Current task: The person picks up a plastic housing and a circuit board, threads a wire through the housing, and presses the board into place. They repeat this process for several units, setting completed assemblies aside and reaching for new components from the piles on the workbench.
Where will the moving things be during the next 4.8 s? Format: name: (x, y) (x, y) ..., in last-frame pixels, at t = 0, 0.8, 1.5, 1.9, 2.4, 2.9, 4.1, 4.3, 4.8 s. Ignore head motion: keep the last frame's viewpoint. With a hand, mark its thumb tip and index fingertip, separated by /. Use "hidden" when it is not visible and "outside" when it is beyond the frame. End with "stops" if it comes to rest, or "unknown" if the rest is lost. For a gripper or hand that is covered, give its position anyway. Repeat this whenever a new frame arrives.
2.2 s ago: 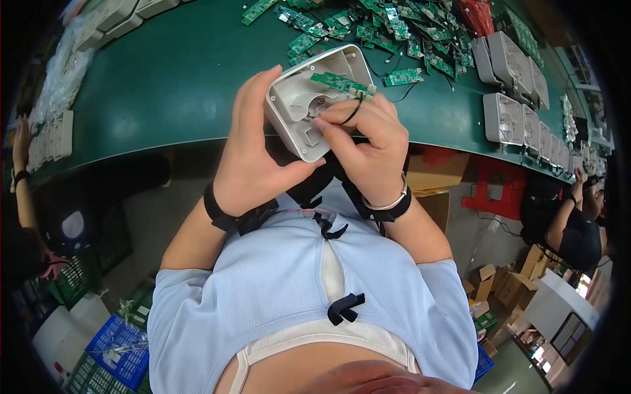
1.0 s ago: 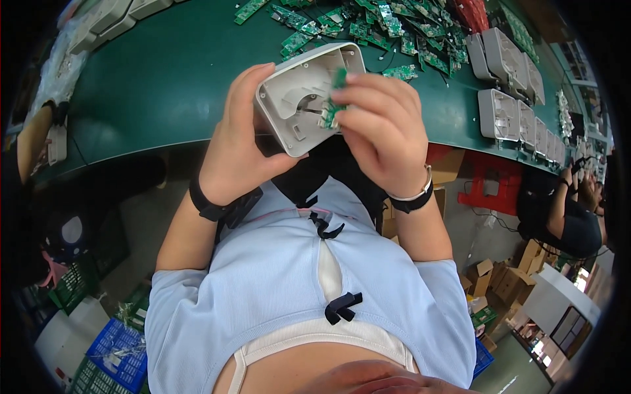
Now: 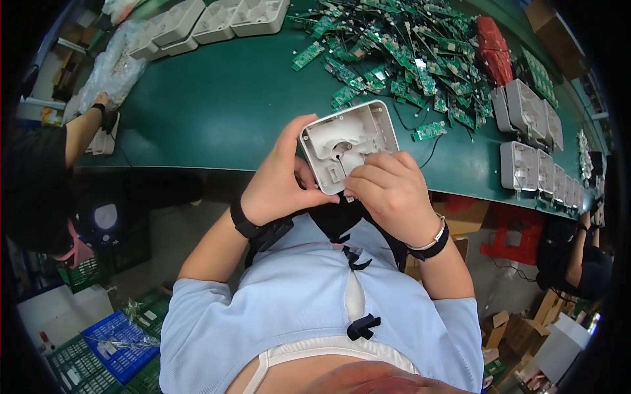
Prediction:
white plastic housing: (350, 146) (492, 168) (483, 163) stops
white plastic housing: (259, 14) (263, 11) (286, 113) (291, 132) (308, 134) (306, 138) (338, 145) (341, 149) (340, 154)
white plastic housing: (217, 21) (227, 9) (225, 91) (232, 102) (244, 113) stops
green circuit board with wire: (350, 195) (484, 204) (483, 195) stops
green circuit board with wire: hidden hidden hidden hidden hidden (403, 144) (381, 141) (380, 146) (385, 164)
left hand: (333, 200)/(314, 121) (241, 14)/(227, 20) (244, 113)/(238, 115) (263, 132)/(254, 125) (316, 184)/(313, 157) (289, 183)/(269, 123) (316, 182)/(325, 139) (322, 181)/(316, 116) (325, 196)/(307, 120)
right hand: (357, 194)/(353, 185) (483, 201)/(486, 196) (432, 178)/(428, 164) (455, 165)/(455, 151) (453, 150)/(452, 137) (385, 145)/(391, 134) (354, 164)/(348, 158) (351, 166)/(346, 161) (343, 176)/(341, 171)

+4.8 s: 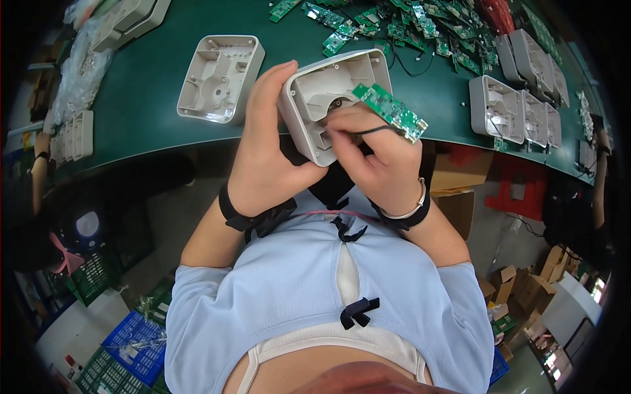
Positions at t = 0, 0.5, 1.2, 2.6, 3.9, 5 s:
white plastic housing: (335, 103) (336, 104) (335, 98) (341, 104) (522, 127) (550, 128)
white plastic housing: (220, 79) (220, 79) (220, 79) (220, 79) (210, 85) (314, 107)
green circuit board with wire: (390, 111) (391, 81) (364, 152) (343, 162) (524, 158) hidden
left hand: (323, 155)/(292, 68) (321, 153)/(291, 65) (313, 147)/(287, 66) (335, 162)/(303, 74) (220, 118)/(172, 85) (300, 161)/(270, 78)
right hand: (342, 129)/(339, 123) (371, 117)/(371, 108) (364, 150)/(370, 145) (343, 159)/(350, 145) (525, 154)/(527, 149) (440, 80)/(432, 74)

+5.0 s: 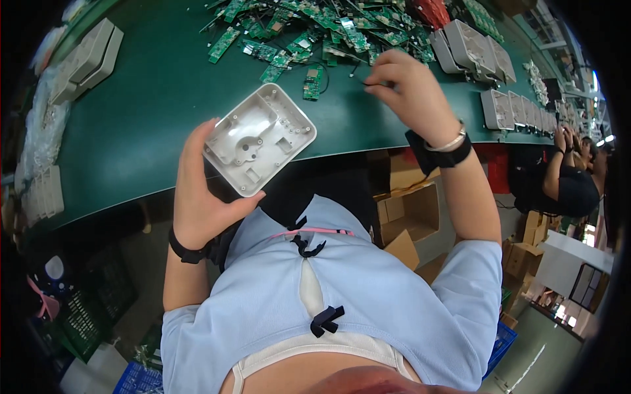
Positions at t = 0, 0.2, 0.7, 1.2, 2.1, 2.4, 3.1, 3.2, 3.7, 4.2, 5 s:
white plastic housing: (259, 139) (261, 131) (266, 134) (264, 135) (259, 134) (259, 133) (257, 133) (258, 136) (253, 136) (254, 132) (461, 113)
green circuit board with wire: hidden (382, 81) (337, 109) (331, 112) (322, 109) (320, 107) (284, 170) (283, 163) (274, 181) (270, 181) (459, 143)
left hand: (254, 193)/(214, 121) (259, 187)/(215, 114) (271, 192)/(224, 119) (271, 190)/(224, 114) (263, 188)/(213, 114) (260, 185)/(213, 115) (257, 186)/(212, 112) (259, 187)/(212, 113) (259, 186)/(214, 114) (252, 191)/(213, 113) (76, 61)/(75, 65)
right hand: (377, 89)/(368, 84) (373, 90)/(368, 86) (292, 152)/(290, 142) (281, 151)/(278, 142) (308, 142)/(314, 127) (327, 112)/(334, 97) (299, 184)/(290, 167) (299, 181)/(290, 161) (288, 192)/(283, 181) (284, 173)/(274, 168) (461, 143)/(460, 136)

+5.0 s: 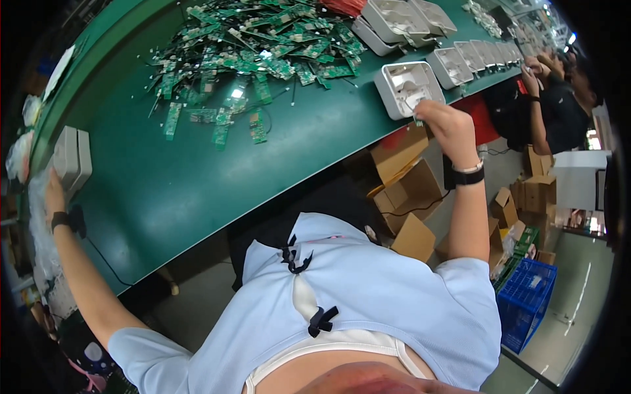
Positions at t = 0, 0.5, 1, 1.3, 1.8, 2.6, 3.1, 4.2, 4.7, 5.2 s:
white plastic housing: (411, 89) (419, 72) stops
white plastic housing: (67, 153) (67, 159) (185, 212) (202, 208) (205, 208) (213, 217) (214, 215) (217, 206) (218, 208) (212, 209)
white plastic housing: (55, 177) (51, 175) (133, 193) (149, 189) (156, 189) stops
green circuit board with wire: (420, 119) (436, 96) stops
green circuit board with wire: hidden hidden hidden hidden (289, 88) (290, 197) (298, 224) (264, 202) (257, 239) (243, 251)
left hand: (55, 167)/(55, 170) (48, 185)/(53, 189) (161, 234)/(149, 218) (197, 226)/(170, 208) (231, 235)/(190, 208) (245, 225)/(173, 196) (249, 226)/(180, 198) (244, 228)/(179, 195) (249, 228)/(180, 196) (248, 228)/(176, 200)
right hand: (424, 118)/(419, 111) (436, 96)/(432, 86) (289, 112)/(277, 94) (258, 94)/(248, 83) (300, 54)/(289, 51) (251, 201)/(247, 201) (250, 205)/(246, 207) (263, 182)/(253, 165) (268, 229)/(252, 216) (260, 230)/(248, 219)

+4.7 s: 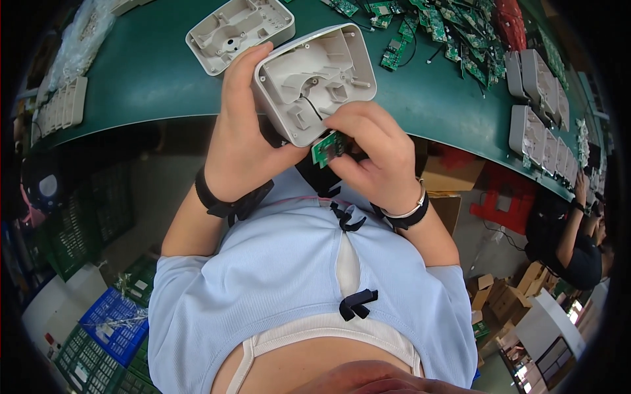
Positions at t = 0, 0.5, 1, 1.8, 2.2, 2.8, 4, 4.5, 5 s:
white plastic housing: (314, 84) (305, 81) (307, 80) (484, 123) (497, 116) stops
white plastic housing: (240, 32) (240, 32) (240, 32) (240, 32) (240, 32) (257, 68) (293, 81) (299, 86) (299, 85)
green circuit board with wire: (330, 148) (303, 150) (292, 147) (469, 150) (484, 142) hidden (478, 145) stops
green circuit board with wire: (393, 53) (393, 53) (393, 53) (393, 53) (393, 53) (394, 58) (412, 89) (393, 104) (394, 89)
left hand: (310, 134)/(270, 47) (310, 133)/(260, 48) (295, 143)/(253, 48) (307, 123)/(300, 31) (222, 84)/(180, 29) (247, 114)/(194, 42) (284, 125)/(241, 41) (290, 130)/(248, 48) (282, 126)/(243, 49)
right hand: (331, 150)/(330, 124) (323, 144)/(319, 124) (317, 135)/(313, 122) (480, 155)/(482, 151) (495, 143)/(500, 138) (404, 23)/(405, 28) (328, 99)/(326, 88) (310, 107)/(302, 100) (324, 106)/(327, 90)

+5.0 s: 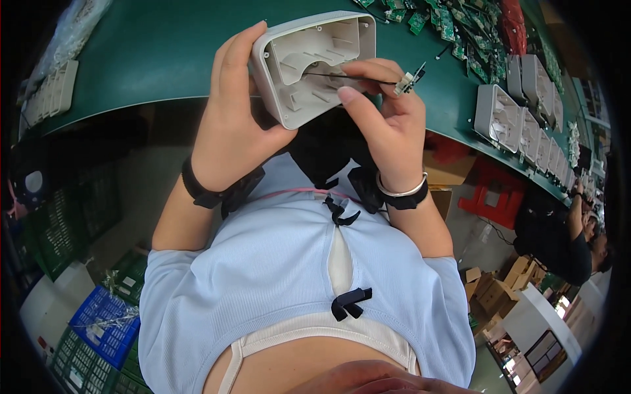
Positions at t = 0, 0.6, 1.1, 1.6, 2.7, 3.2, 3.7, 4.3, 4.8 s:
white plastic housing: (312, 68) (307, 63) (307, 66) (305, 62) (452, 96) (460, 93) stops
white plastic housing: hidden hidden hidden hidden outside (224, 38) (273, 70) (270, 65) (259, 80)
white plastic housing: hidden hidden hidden hidden outside outside (234, 18) (235, 11) (221, 30)
green circuit board with wire: (410, 79) (383, 49) (328, 116) (310, 121) (443, 130) (455, 131) stops
left hand: (291, 110)/(260, 25) (283, 107)/(257, 24) (290, 113)/(258, 28) (291, 112)/(248, 31) outside (200, 80)/(176, 40) (265, 122)/(245, 72) (276, 126)/(231, 48) (216, 121)/(179, 69)
right hand: (340, 91)/(344, 74) (383, 57)/(390, 39) (330, 128)/(333, 109) (316, 115)/(319, 98) (444, 130)/(449, 121) (509, 64)/(513, 54) (492, 13)/(490, 15) (532, 21)/(535, 26) (576, 117)/(569, 112)

